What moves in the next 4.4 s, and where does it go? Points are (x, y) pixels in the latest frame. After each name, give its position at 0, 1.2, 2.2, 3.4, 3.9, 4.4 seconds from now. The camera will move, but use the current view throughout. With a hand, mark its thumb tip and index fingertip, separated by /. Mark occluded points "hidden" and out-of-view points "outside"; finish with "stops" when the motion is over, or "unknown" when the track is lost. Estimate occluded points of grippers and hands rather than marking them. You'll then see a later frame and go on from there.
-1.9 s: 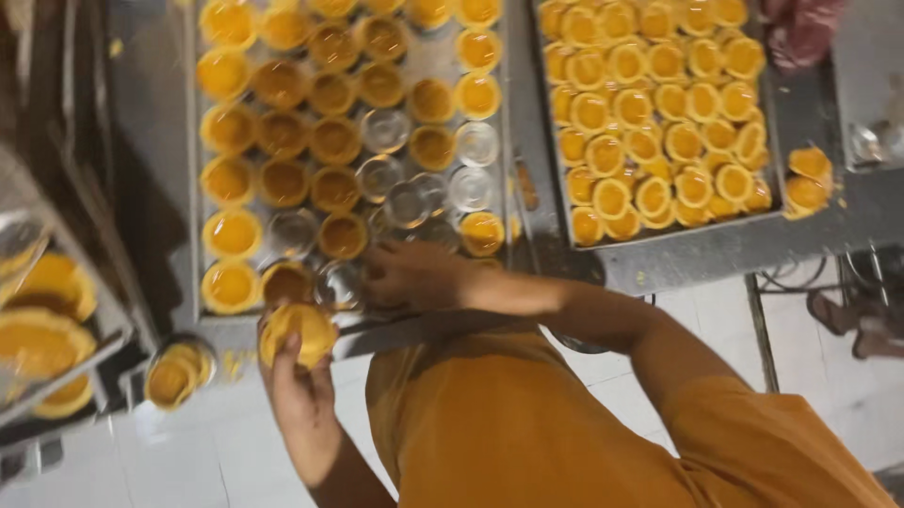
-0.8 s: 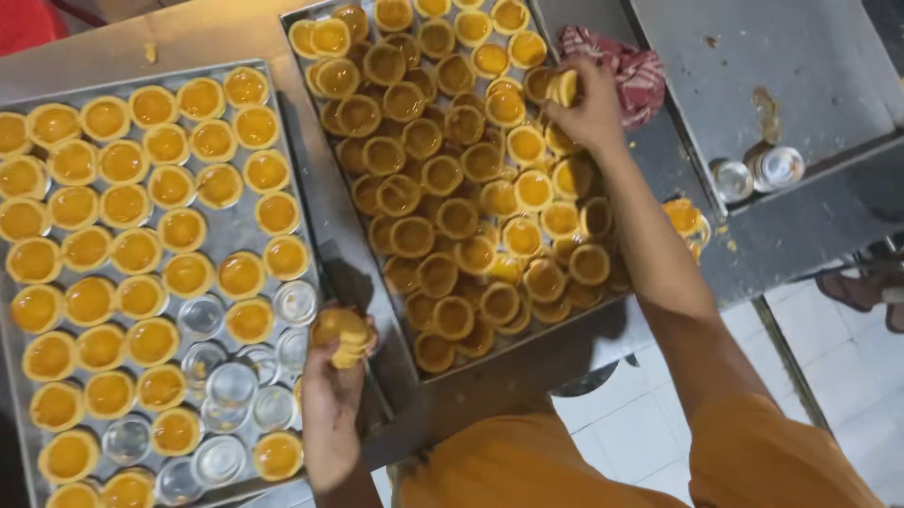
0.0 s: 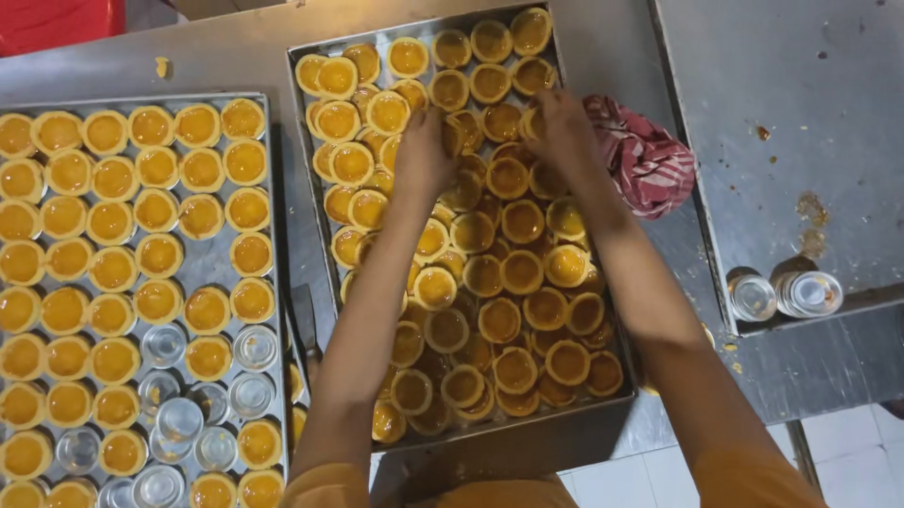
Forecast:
stack of egg tarts: hidden hidden hidden (170, 255) (94, 288) (77, 346)
left hand: (466, 166)/(441, 117) (513, 120)/(459, 52) outside outside outside outside
right hand: (520, 148)/(535, 98) (579, 281)/(608, 218) (197, 249)/(161, 220) (171, 276)/(154, 234) (89, 312)/(81, 271) (101, 363)/(50, 347)

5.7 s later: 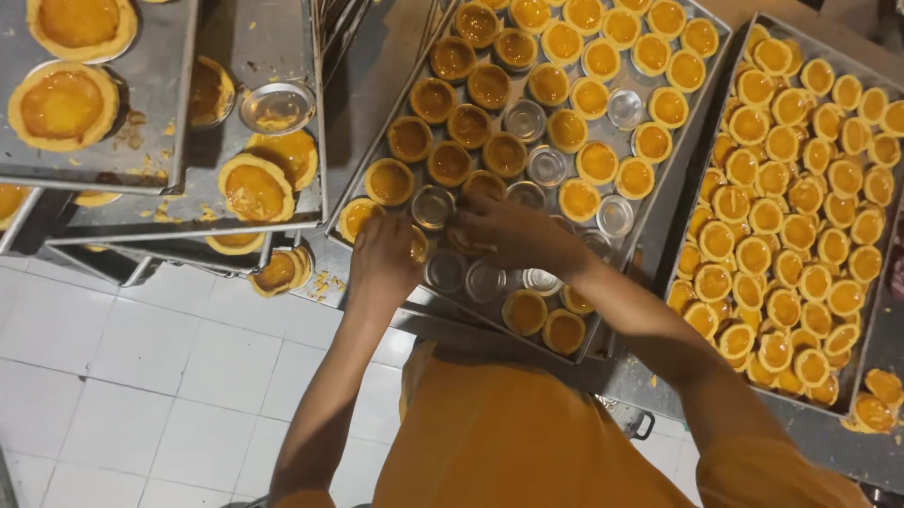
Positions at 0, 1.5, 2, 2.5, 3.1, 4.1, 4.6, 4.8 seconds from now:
stack of egg tarts: (470, 237) (515, 270) (504, 284) (514, 284) (513, 286) (614, 320) (741, 319) (871, 279)
stack of egg tarts: (411, 244) (447, 165) (455, 166) (423, 125) (419, 143) (431, 149) (366, 135) (375, 144)
left hand: (412, 264)/(409, 227) (446, 196)/(454, 141) (454, 192)/(459, 147) (428, 140)/(415, 92) (416, 166)/(427, 124) (442, 176)/(426, 127) (390, 140)/(365, 107) (382, 124)/(364, 120)
right hand: (476, 260)/(455, 227) (507, 297)/(496, 255) (500, 308)/(489, 267) (520, 293)/(494, 261) (518, 289)/(497, 261) (622, 321)/(591, 292) (737, 324)/(742, 289) (877, 270)/(866, 258)

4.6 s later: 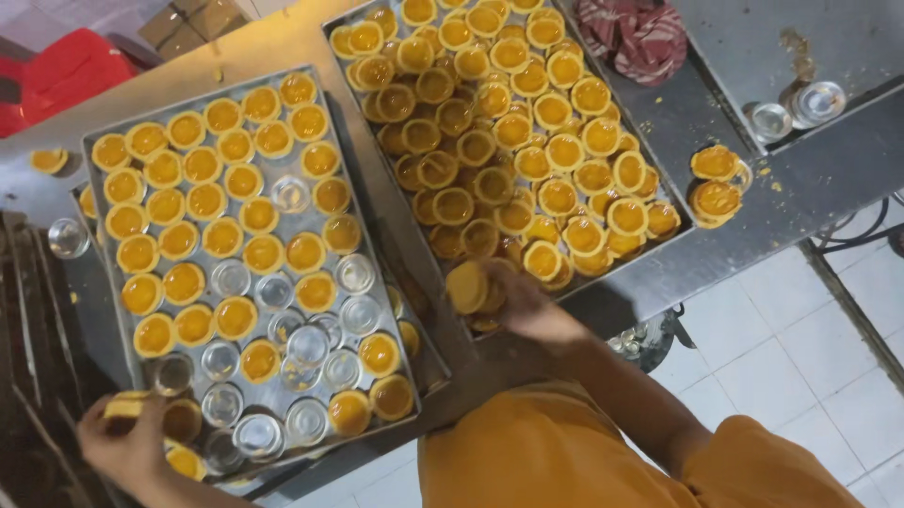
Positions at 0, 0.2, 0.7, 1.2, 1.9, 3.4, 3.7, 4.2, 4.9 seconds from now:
stack of egg tarts: (473, 288) (539, 159) outside outside hidden hidden hidden hidden hidden
stack of egg tarts: (127, 411) (111, 431) (286, 362) (335, 367) (392, 47) (496, 201) (505, 247) hidden hidden
left hand: (154, 391)/(106, 398) (96, 420)/(89, 425) (257, 365)/(261, 345) (315, 372)/(318, 350) (411, 41)/(385, 49) (526, 214)/(491, 175) (539, 266)/(496, 209) (410, 383)/(393, 365) (278, 458)/(253, 449)
right hand: (468, 298)/(457, 263) (532, 152)/(522, 146) (515, 8)/outside outside outside (690, 185)/(683, 145) (668, 214)/(657, 173) (451, 302)/(431, 259) (351, 262)/(317, 237)

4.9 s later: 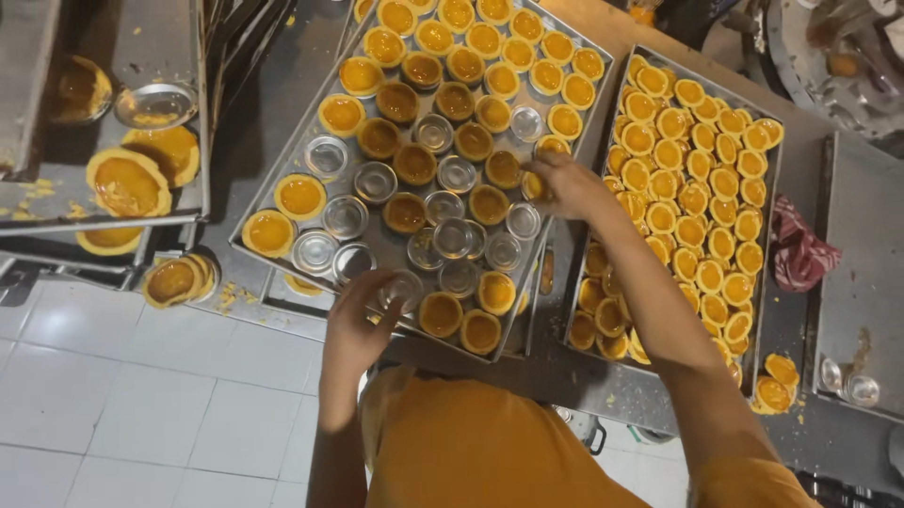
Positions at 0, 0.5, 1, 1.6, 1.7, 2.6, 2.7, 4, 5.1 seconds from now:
egg tart in metal tin: (503, 168) (499, 170) (502, 170) (442, 275) (443, 277) (437, 292) (436, 292) (429, 286) (429, 284)
small egg tart: (534, 183) hidden hidden (456, 270) (457, 278) (454, 291) stops
left hand: (400, 299)/(396, 275) (420, 287)/(422, 262) (398, 303)/(400, 277) (458, 297)/(442, 239) (457, 304)/(443, 247) (451, 316)/(442, 268) (452, 312)/(442, 268) (440, 311)/(433, 268) (438, 311)/(423, 270)
right hand: (528, 208)/(521, 168) (496, 198)/(485, 165) (492, 188)/(487, 150) (444, 283)/(441, 238) (445, 296)/(443, 245) (444, 308)/(441, 263) (447, 308)/(445, 263) (436, 306)/(436, 265) (437, 303)/(433, 263)

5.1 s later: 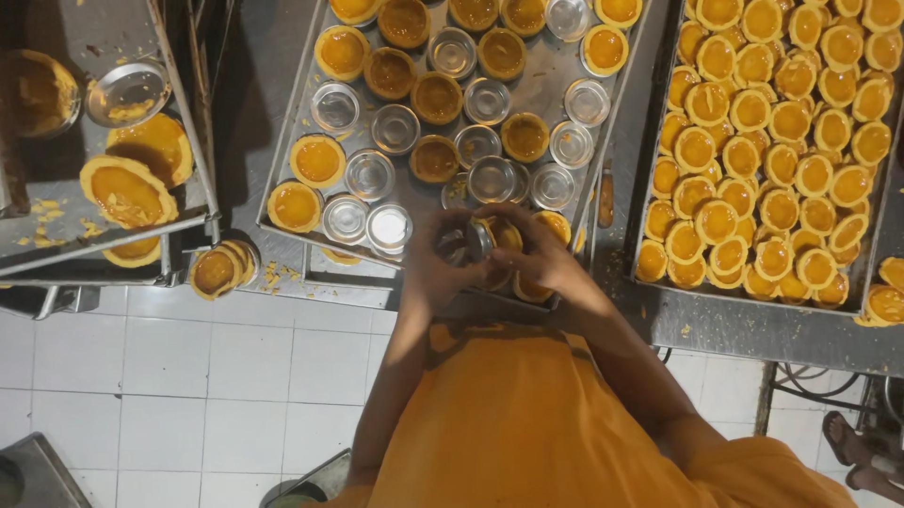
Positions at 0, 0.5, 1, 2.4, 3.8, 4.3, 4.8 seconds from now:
wooden-handled metal scraper: (606, 183) (606, 183) (606, 183) (606, 183) (606, 183) (606, 184) (609, 158)
egg tart in metal tin: (480, 237) (481, 237) (471, 227) (471, 238) (450, 242) (464, 234) (459, 227)
small egg tart: (504, 236) (507, 235) (516, 230) (493, 245) (811, 213) hidden hidden
left hand: (495, 266)/(472, 222) (492, 264)/(471, 219) (469, 232)/(456, 200) (468, 238)/(464, 211) (421, 236)/(455, 206) (434, 224)/(452, 203) (424, 195)/(446, 176)
right hand: (492, 258)/(481, 213) (491, 256)/(478, 210) (482, 269)/(485, 204) (474, 274)/(462, 210) (780, 207)/(833, 188) (626, 171)/(644, 146) (601, 173)/(622, 149)

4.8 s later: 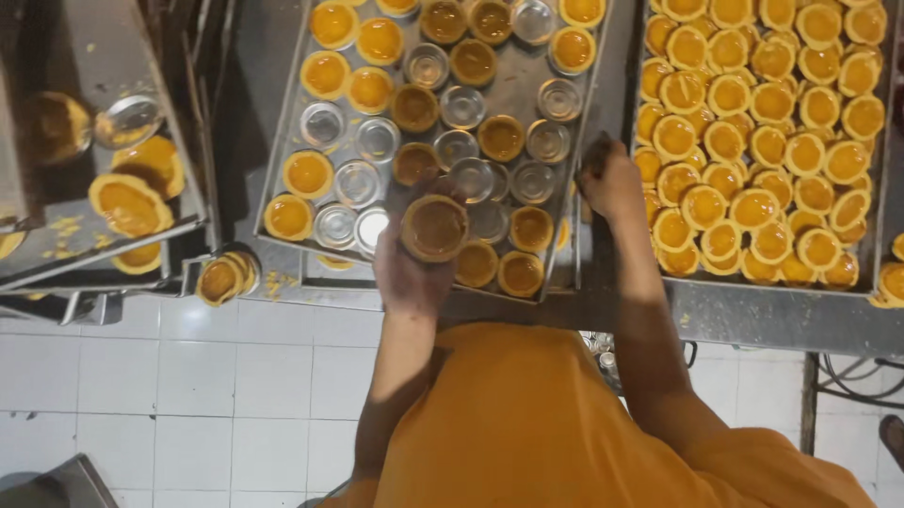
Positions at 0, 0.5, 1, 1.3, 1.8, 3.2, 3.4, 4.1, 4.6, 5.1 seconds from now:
wooden-handled metal scraper: (595, 158) (613, 159) (495, 221) (471, 254) (453, 266) (426, 292) (426, 283) (434, 280) (432, 283) (440, 278)
egg tart in metal tin: (434, 227) (411, 236) (409, 224) (389, 226) (374, 231) (362, 257) (363, 253) (381, 258) (370, 254) (382, 264)
left hand: (397, 198)/(419, 181) (381, 217)/(400, 212) (384, 210)/(395, 196) (392, 203)/(386, 192) (346, 224)/(352, 201) (323, 276)/(347, 245) (329, 270)/(348, 231) (346, 234)/(368, 236) (328, 244)/(349, 227) (352, 235)/(378, 234)
right hand: (582, 171)/(602, 147) (598, 186)/(609, 175) (499, 251)/(493, 238) (468, 269)/(465, 259) (449, 281)/(439, 269) (427, 302)/(411, 293) (430, 289)/(416, 284) (431, 287)/(416, 277) (448, 294)/(427, 285) (454, 288)/(441, 278)

